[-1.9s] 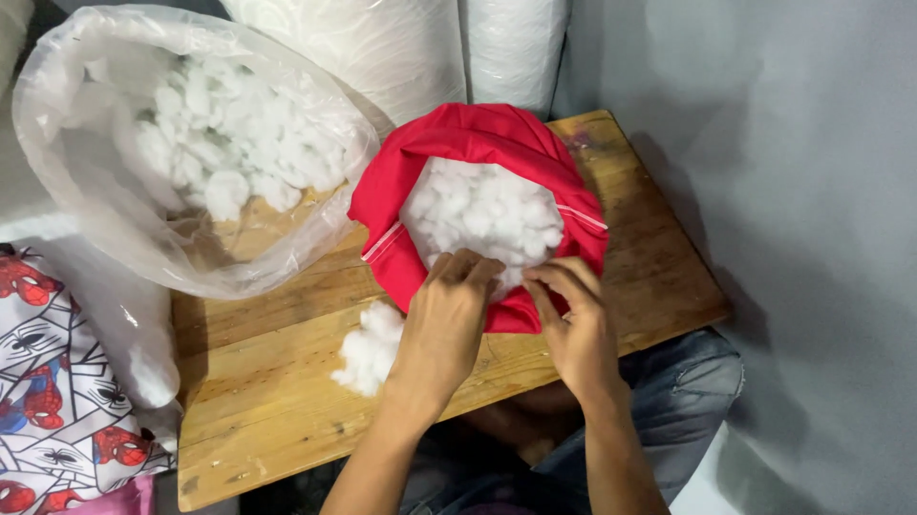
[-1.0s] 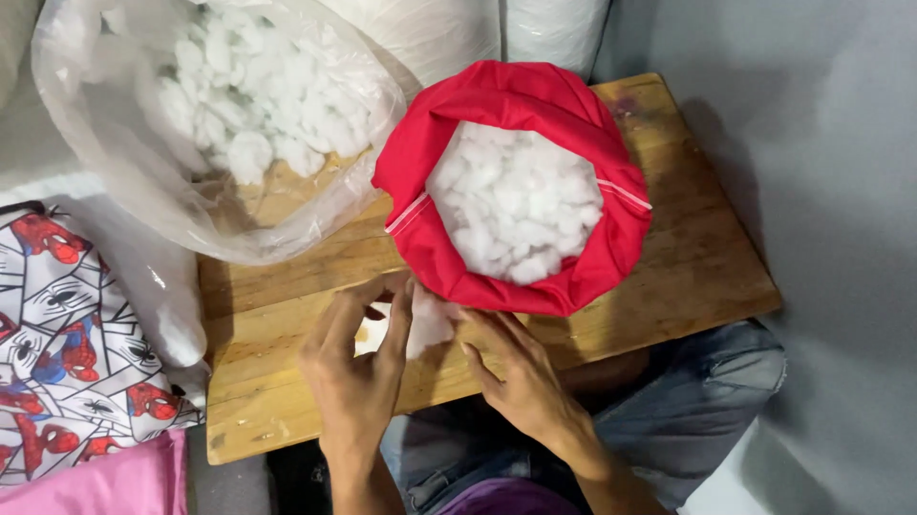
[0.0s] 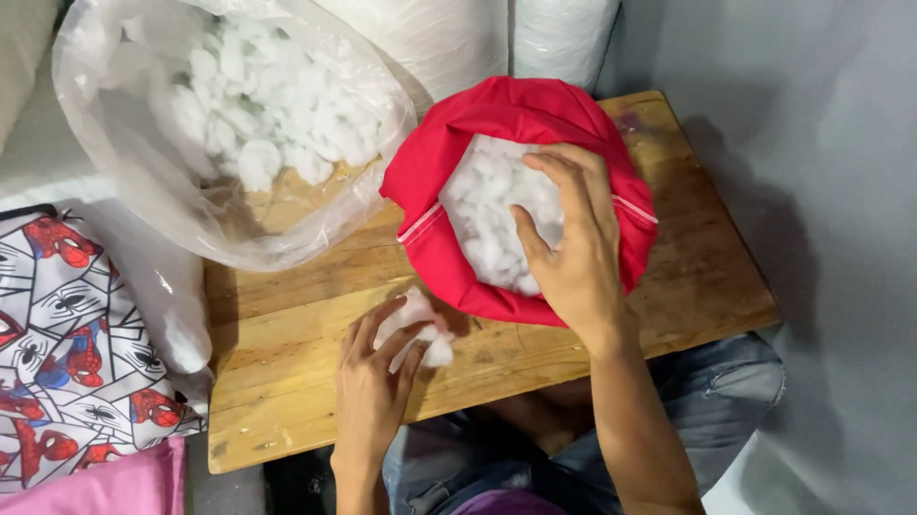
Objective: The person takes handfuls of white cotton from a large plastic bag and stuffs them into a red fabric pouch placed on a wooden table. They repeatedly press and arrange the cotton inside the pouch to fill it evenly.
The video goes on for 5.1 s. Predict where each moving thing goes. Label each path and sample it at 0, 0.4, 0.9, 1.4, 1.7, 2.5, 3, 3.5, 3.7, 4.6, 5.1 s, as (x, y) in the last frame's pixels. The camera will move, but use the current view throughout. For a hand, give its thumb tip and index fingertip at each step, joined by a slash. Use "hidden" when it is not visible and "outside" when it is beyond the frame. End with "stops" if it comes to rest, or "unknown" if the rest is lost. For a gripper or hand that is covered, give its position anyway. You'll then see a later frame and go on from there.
left hand: (419, 343)/(427, 324) (420, 343)/(428, 326) (421, 346)/(428, 328) (419, 343)/(426, 327) (425, 335)/(423, 328) (353, 327)/(370, 307) (402, 312)/(416, 312) (512, 273)/(524, 268) (519, 295)/(531, 286) (407, 335)/(400, 312) (432, 360)/(427, 324)
right hand: (521, 203)/(529, 163) (554, 228)/(568, 208) (567, 232)/(564, 226) (559, 208)/(532, 204) (471, 344)/(460, 323) (464, 356)/(456, 335) (520, 347)/(518, 332) (579, 239)/(589, 213) (577, 233)/(586, 212) (541, 206)/(520, 175) (446, 368)/(433, 324)

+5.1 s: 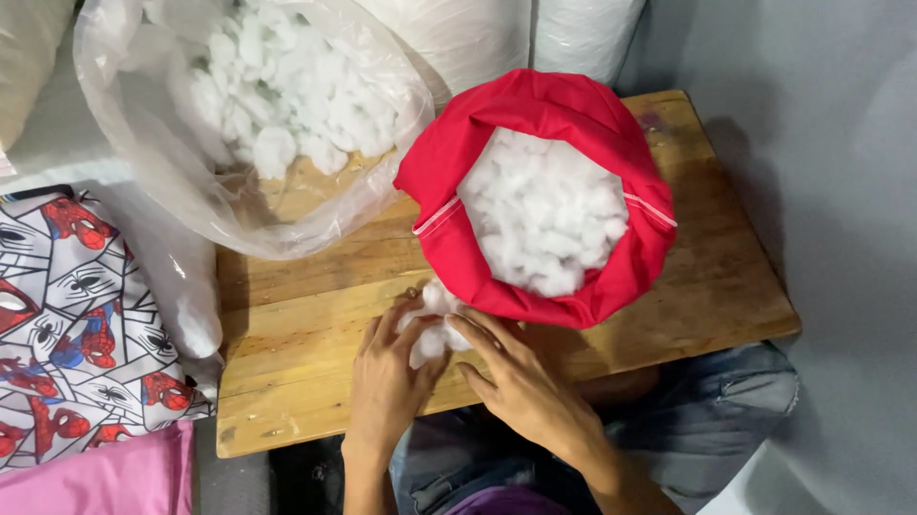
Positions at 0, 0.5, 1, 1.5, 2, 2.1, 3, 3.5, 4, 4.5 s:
white cotton clump: (433, 323) (406, 311) (410, 333) stops
small white cotton tuft: hidden (496, 337) (514, 321) (626, 286) (567, 298) (571, 296) (586, 282) (569, 284) stops
left hand: (443, 356)/(439, 319) (412, 354)/(414, 300) (473, 352)/(467, 327) (528, 291)/(541, 257) (584, 336)/(580, 281) (565, 310)/(568, 286) (572, 298)/(580, 249) (552, 301)/(569, 249) (550, 318)/(573, 260) (548, 292)/(568, 266)
right hand: (458, 365)/(447, 320) (512, 350)/(509, 327) (538, 326)/(533, 323) (629, 305)/(636, 293) (574, 321)/(586, 308) (579, 313)/(581, 305) (601, 300)/(604, 286) (581, 300)/(595, 254) (584, 291)/(593, 279) (604, 289)/(616, 282)

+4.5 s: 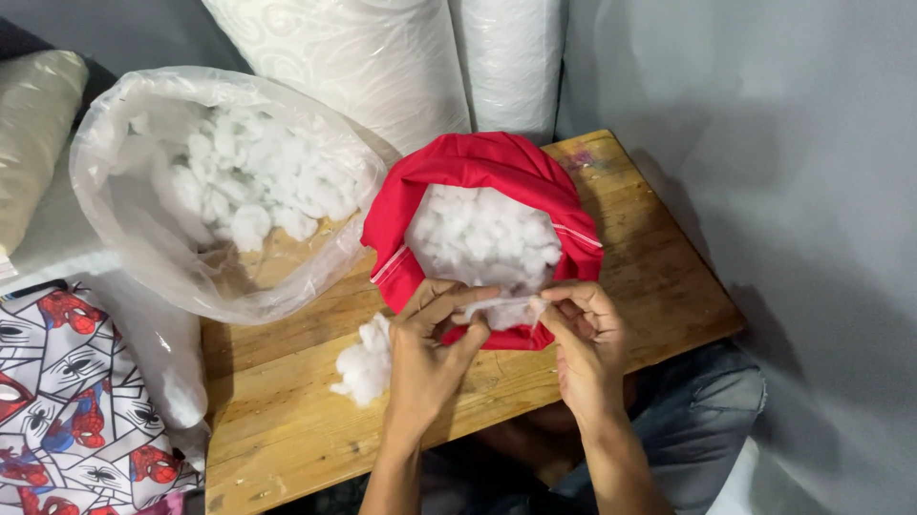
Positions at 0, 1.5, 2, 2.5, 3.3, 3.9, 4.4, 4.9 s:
small white cotton tuft: (503, 310) (493, 316) (494, 308) (494, 315) (410, 309) (415, 266) hidden hidden
left hand: (484, 314)/(496, 289) (499, 319)/(512, 300) (486, 309)/(493, 288) (496, 314)/(501, 299) (430, 304)/(423, 285) (416, 271)/(407, 264) (457, 272)/(465, 248) (446, 290)/(455, 270)
right hand: (540, 306)/(547, 298) (520, 317)/(518, 310) (512, 317)/(511, 307) (509, 323)/(516, 305) (554, 271)/(553, 264) (508, 270)/(498, 263) (534, 273)/(511, 265) (456, 369)/(445, 372)

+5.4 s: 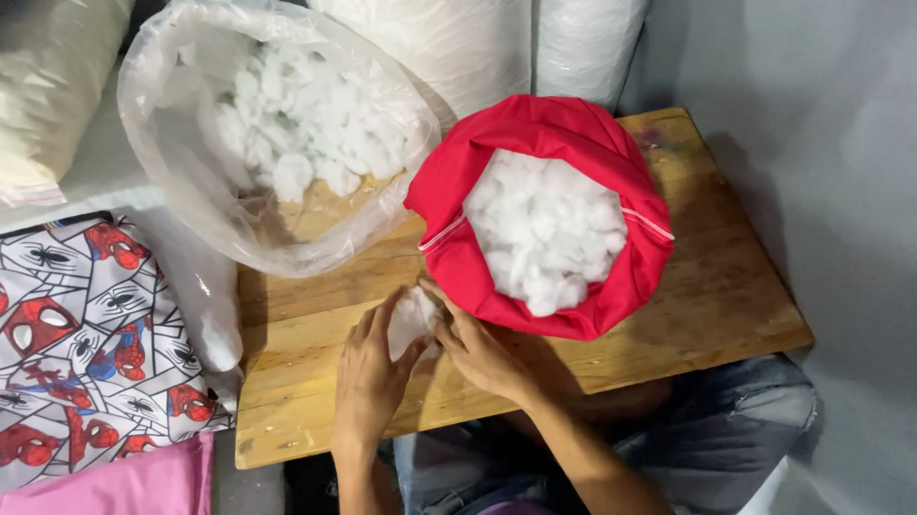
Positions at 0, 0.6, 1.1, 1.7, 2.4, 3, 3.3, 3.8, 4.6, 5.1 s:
white cotton clump: (413, 323) (405, 347) (397, 346) stops
small white cotton tuft: hidden (473, 364) (509, 347) (626, 295) (625, 276) (596, 297) (645, 283) (596, 274) (598, 291) (586, 282)
left hand: (424, 340)/(397, 288) (410, 364)/(413, 317) (497, 379)/(476, 326) (475, 271)/(470, 259) (541, 266)/(527, 250) (567, 307)/(579, 285) (503, 271)/(514, 258) (502, 254)/(509, 230) (506, 224)/(511, 198) (514, 233)/(521, 221)
right hand: (430, 323)/(421, 283) (457, 359)/(459, 358) (515, 346)/(510, 322) (615, 302)/(621, 283) (624, 295)/(627, 252) (592, 292)/(586, 274) (618, 276)/(617, 251) (606, 297)/(597, 253) (599, 301)/(586, 262) (592, 285)/(613, 257)

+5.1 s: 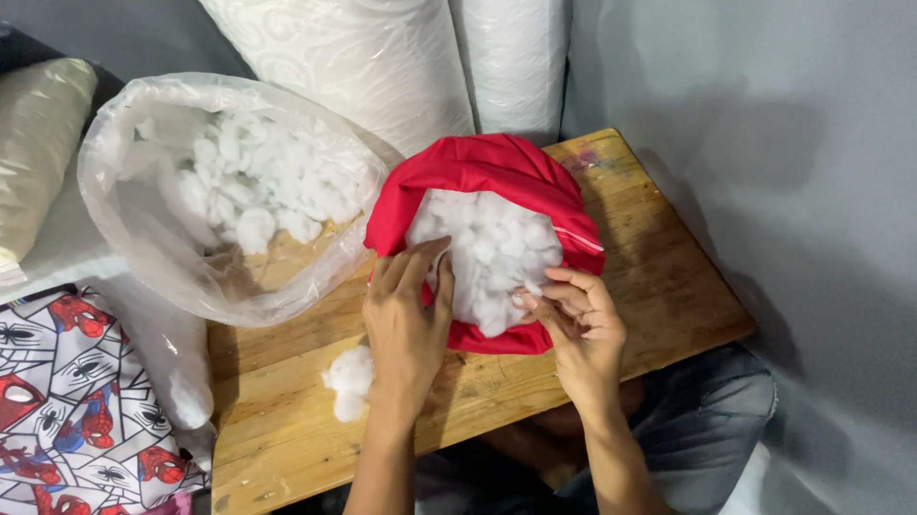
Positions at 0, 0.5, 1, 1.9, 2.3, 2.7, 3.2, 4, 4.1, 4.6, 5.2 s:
white cotton clump: (350, 379) (350, 379) (350, 379) (350, 379) (350, 379) (350, 379) (350, 379) (383, 379) (384, 380) (381, 374) (393, 375)
small white cotton tuft: (524, 298) (495, 285) (502, 279) hidden hidden hidden hidden hidden hidden hidden hidden
left hand: (446, 260)/(452, 248) (487, 274)/(487, 265) (486, 267)/(479, 249) (443, 251)/(450, 242) (498, 282)/(506, 274) (503, 287)/(499, 277) (344, 328)/(341, 319) (389, 392)/(390, 354) (389, 395)/(391, 354) (393, 383)/(387, 350) (406, 381)/(401, 347)
right hand: (529, 299)/(546, 272) (505, 293)/(505, 278) (510, 286)/(518, 269) (557, 271)/(553, 259) (535, 265)/(539, 254) (550, 282)/(535, 261) (431, 377)/(417, 367) (406, 387)/(392, 357) (406, 381)/(400, 359) (473, 333)/(470, 314) (468, 237)/(468, 220)

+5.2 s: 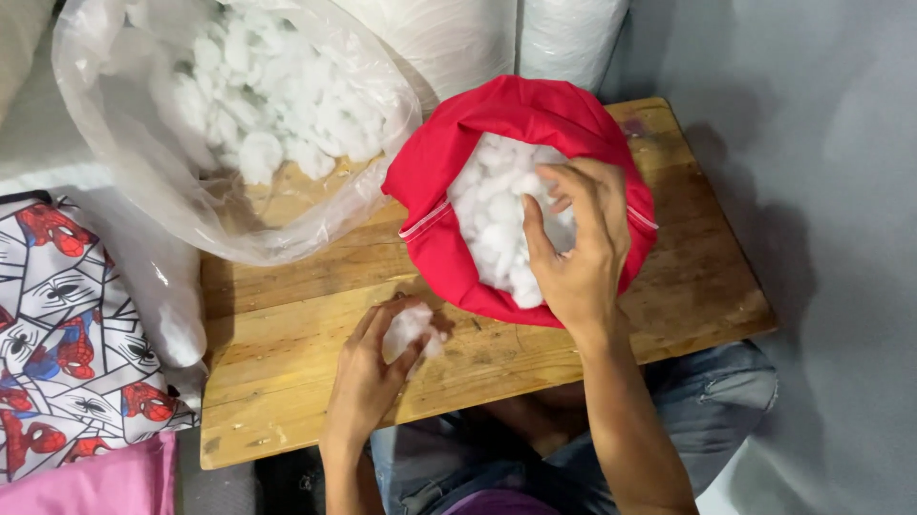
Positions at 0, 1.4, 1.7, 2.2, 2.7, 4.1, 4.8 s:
white cotton clump: (411, 332) (433, 346) (458, 345) (459, 330) (572, 313) (648, 296) (605, 252)
left hand: (425, 339)/(422, 303) (436, 352)/(438, 305) (413, 329)/(415, 310) (448, 370)/(427, 320) (435, 348)/(424, 308) (567, 246)/(551, 242) (562, 277)/(571, 224)
right hand: (529, 191)/(536, 171) (457, 343)/(448, 323) (485, 347)/(482, 327) (491, 340)/(500, 321) (600, 322)/(623, 307) (670, 315)/(695, 301) (582, 275)/(659, 207)

